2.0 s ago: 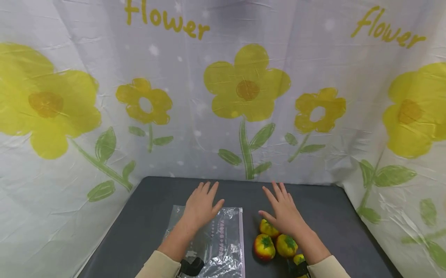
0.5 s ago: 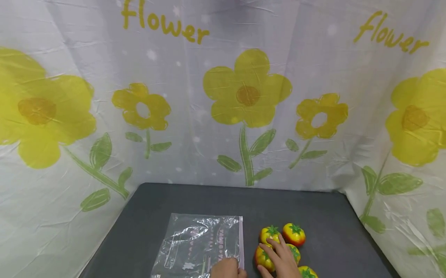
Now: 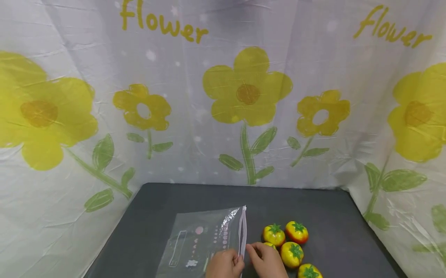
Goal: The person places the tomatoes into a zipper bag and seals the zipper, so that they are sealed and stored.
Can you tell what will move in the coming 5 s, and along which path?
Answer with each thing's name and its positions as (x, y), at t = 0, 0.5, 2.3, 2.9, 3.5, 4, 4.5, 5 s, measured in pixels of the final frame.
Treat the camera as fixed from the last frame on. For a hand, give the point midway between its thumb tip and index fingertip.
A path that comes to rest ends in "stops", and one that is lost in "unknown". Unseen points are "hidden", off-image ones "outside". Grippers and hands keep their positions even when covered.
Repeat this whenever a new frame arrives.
clear plastic zipper bag: (203, 243) (203, 242) (200, 238) (202, 236) (203, 235) (199, 232) (205, 234) (208, 234)
yellow-red tomato: (309, 273) (309, 273) hidden (294, 250) (240, 241) (235, 240) (225, 244) (225, 244)
left hand: (234, 261) (211, 252) (208, 242) (210, 241) (212, 241) stops
right hand: (242, 247) (246, 262) unknown

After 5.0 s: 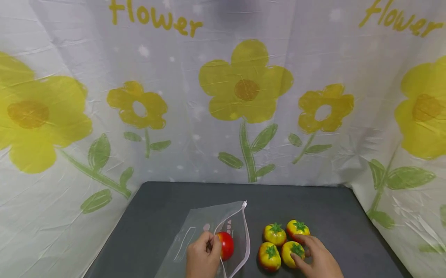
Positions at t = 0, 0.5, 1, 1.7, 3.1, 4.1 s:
yellow-red tomato: (293, 254) (293, 254) (294, 254) (273, 240) (235, 249) (235, 249)
right hand: (286, 246) (289, 257) (289, 254) (270, 240) (259, 234) (292, 228)

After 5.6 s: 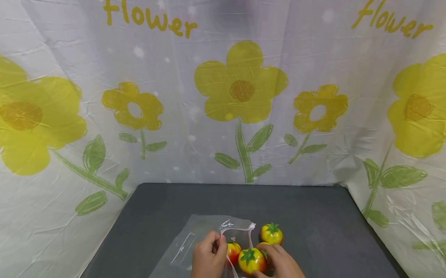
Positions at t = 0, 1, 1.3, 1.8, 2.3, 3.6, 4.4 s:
yellow-red tomato: (252, 262) (235, 260) stops
yellow-red tomato: (271, 235) (271, 235) (271, 235) (272, 235) (279, 236) (254, 264) (234, 262)
right hand: (249, 259) (281, 235) (276, 235) (271, 236) (278, 236) (258, 265) (237, 261)

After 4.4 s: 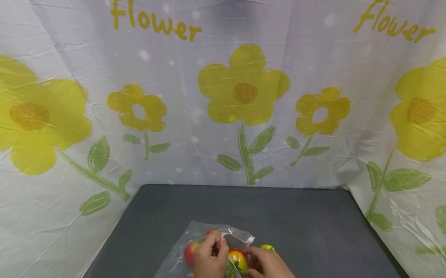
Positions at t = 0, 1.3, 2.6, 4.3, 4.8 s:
clear plastic zipper bag: (204, 253) (205, 252) (205, 253) (214, 254) (215, 248)
yellow-red tomato: (268, 250) (268, 257) (250, 265) (240, 259) (240, 259)
left hand: (219, 244) (218, 243) (219, 244) (223, 217) (246, 228)
right hand: (239, 263) (264, 254) (249, 264) outside unknown

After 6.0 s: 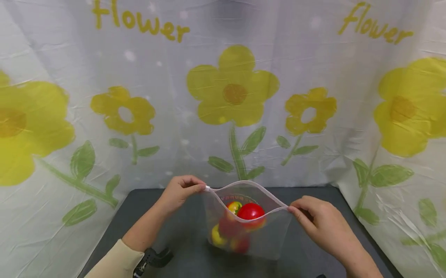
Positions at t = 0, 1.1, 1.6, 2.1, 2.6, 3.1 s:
clear plastic zipper bag: hidden (239, 229) (235, 226) (237, 224) (228, 225) (200, 223)

